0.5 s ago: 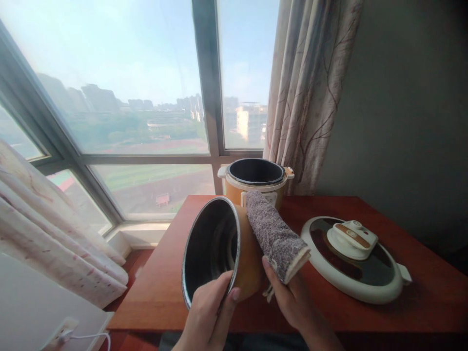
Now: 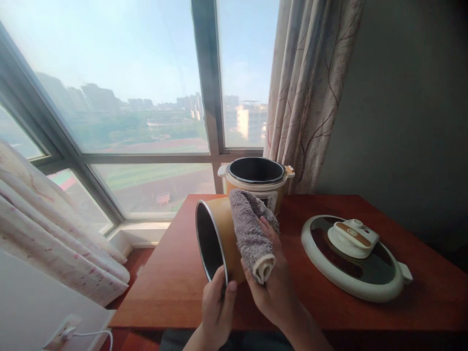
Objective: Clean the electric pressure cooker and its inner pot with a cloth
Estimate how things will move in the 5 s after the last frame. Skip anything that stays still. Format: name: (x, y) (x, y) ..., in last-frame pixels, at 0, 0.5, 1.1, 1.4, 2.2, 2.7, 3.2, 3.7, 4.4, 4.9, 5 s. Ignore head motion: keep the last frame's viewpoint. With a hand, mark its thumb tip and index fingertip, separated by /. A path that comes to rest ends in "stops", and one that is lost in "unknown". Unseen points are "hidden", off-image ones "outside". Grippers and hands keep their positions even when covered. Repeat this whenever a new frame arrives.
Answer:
gold inner pot with black interior: (227, 241) (220, 238) (229, 246) (225, 244) (219, 234) (228, 246) (221, 225) (222, 242) (218, 225) (213, 230) (213, 231)
gray patterned cloth: (253, 232) (246, 230) (237, 211) (233, 219) (242, 230) (237, 213) (245, 247) (248, 224) (243, 261) (246, 241) (245, 234)
left hand: (231, 281)/(238, 268) (235, 278)/(242, 267) (244, 291)/(250, 272) (236, 276)/(244, 260) (233, 275)/(244, 271) (237, 289)/(244, 278) (227, 262)/(236, 259) (237, 275)/(247, 267) (216, 224)/(228, 220) (237, 269)/(244, 269) (236, 271)/(245, 271)
right hand: (248, 263)/(258, 224) (242, 263)/(242, 225) (217, 216)/(215, 197) (225, 243)/(216, 211) (234, 256)/(227, 224) (221, 220)/(217, 200) (236, 280)/(232, 245) (237, 243)/(231, 214) (234, 296)/(236, 258) (239, 263)/(243, 233) (234, 252)/(235, 223)

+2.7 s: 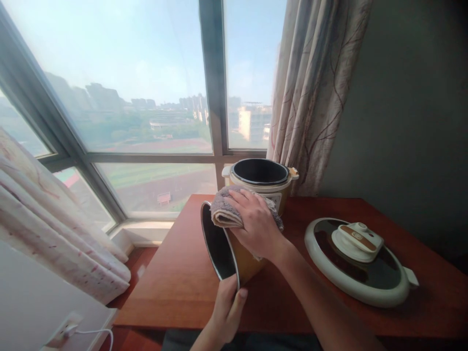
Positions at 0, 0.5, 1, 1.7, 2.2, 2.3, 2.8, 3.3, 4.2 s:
gold inner pot with black interior: (233, 246) (226, 224) (227, 241) (223, 224) (218, 229) (218, 230) (226, 242) (229, 244) (235, 248)
gray patterned cloth: (244, 213) (250, 247) (254, 224) (249, 261) (252, 241) (251, 234) (240, 209) (244, 253) (249, 215)
left hand: (242, 289)/(249, 278) (234, 261)/(241, 258) (242, 274)/(252, 267) (222, 224)/(233, 220) (242, 269)/(248, 269) (241, 270)/(250, 271) (245, 280)/(250, 268) unknown
right hand: (227, 219)/(223, 199) (241, 279)/(238, 244) (243, 243)/(237, 213) (239, 295)/(242, 258) (245, 262)/(250, 232) (240, 252)/(242, 223) (226, 225)/(219, 202) (232, 288)/(231, 253) (230, 212)/(223, 201)

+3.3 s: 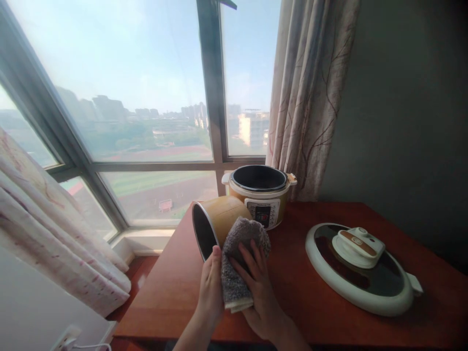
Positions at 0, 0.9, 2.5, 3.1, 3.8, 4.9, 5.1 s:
gold inner pot with black interior: (229, 251) (235, 255) (233, 251) (233, 250) (231, 229) (221, 236) (220, 234)
gray patterned cloth: (244, 260) (248, 222) (244, 219) (246, 226) (248, 252) (245, 230) (247, 239)
right hand: (233, 296)/(230, 260) (229, 219)/(223, 208) (232, 222)/(222, 206) (236, 248)/(229, 219) (239, 283)/(230, 250) (236, 255)/(230, 224) (239, 271)/(235, 240)

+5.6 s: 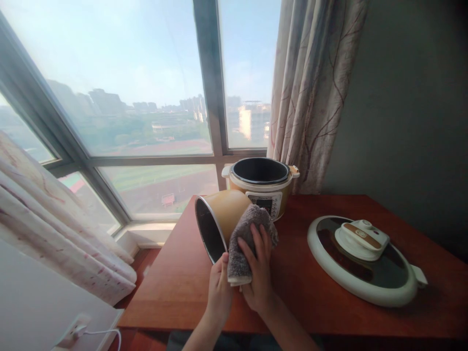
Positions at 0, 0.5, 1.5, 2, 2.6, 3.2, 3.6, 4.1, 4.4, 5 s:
gold inner pot with black interior: (223, 226) (231, 246) (225, 224) (220, 229) (226, 223) (233, 245) (234, 245) (235, 237) (231, 224) (222, 226)
gray patterned cloth: (250, 242) (241, 210) (254, 245) (251, 224) (250, 247) (242, 213) (231, 205) (244, 223) (253, 252) (242, 214)
left hand: (228, 254)/(240, 258) (237, 289)/(246, 296) (227, 240)/(237, 236) (242, 268)/(250, 267) (224, 250)/(232, 247) (233, 265)/(245, 272) (233, 266)/(249, 271) (227, 240)/(236, 235) (224, 223)/(235, 219) (237, 259)/(246, 265)
right hand: (241, 269)/(237, 240) (228, 212)/(219, 199) (248, 275)/(241, 245) (245, 238)/(240, 214) (242, 279)/(233, 249) (227, 211)/(215, 202) (217, 202)/(215, 202) (238, 252)/(228, 221) (245, 280)/(243, 253) (235, 227)/(229, 205)

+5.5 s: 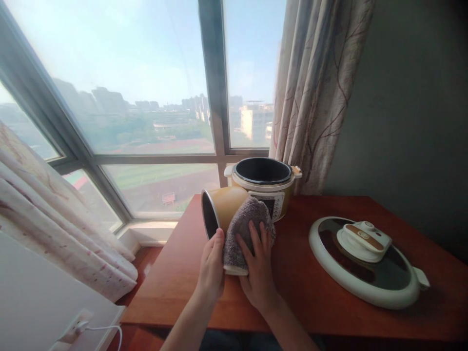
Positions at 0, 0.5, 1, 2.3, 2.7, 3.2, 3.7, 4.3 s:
gold inner pot with black interior: (227, 216) (225, 224) (223, 221) (211, 243) (217, 249) (214, 244) (211, 240) (222, 245)
gray patterned cloth: (248, 234) (251, 233) (241, 220) (258, 253) (272, 234) (230, 250) (253, 236) (264, 240)
left hand: (222, 230)/(232, 227) (228, 247)/(237, 252) (229, 255)/(236, 264) (178, 257)/(181, 240) (177, 249)/(186, 243) unknown
right hand: (241, 261)/(236, 235) (250, 252)/(246, 226) (234, 241)/(226, 217) (259, 246)/(263, 231) (264, 214)/(260, 207) (228, 290)/(205, 258) (247, 261)/(243, 233) (262, 221)/(254, 214)

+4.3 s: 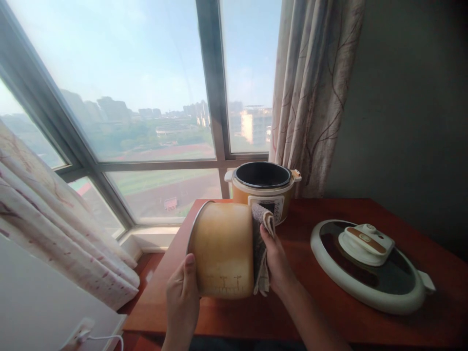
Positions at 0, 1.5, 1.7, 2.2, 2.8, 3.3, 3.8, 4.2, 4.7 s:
gold inner pot with black interior: (222, 250) hidden (210, 240) (242, 266) (242, 266) (241, 264) (256, 179) (262, 151) (264, 161)
gray patterned cloth: (263, 244) (269, 287) (271, 288) (291, 306) stops
right hand: (261, 225)/(254, 218) (285, 261)/(284, 258) (290, 265)/(293, 259) (293, 228)/(284, 231) (280, 231)/(277, 224) (278, 237)/(277, 224) (303, 153)/(297, 142) (293, 137)/(291, 130) (291, 155)/(290, 147)

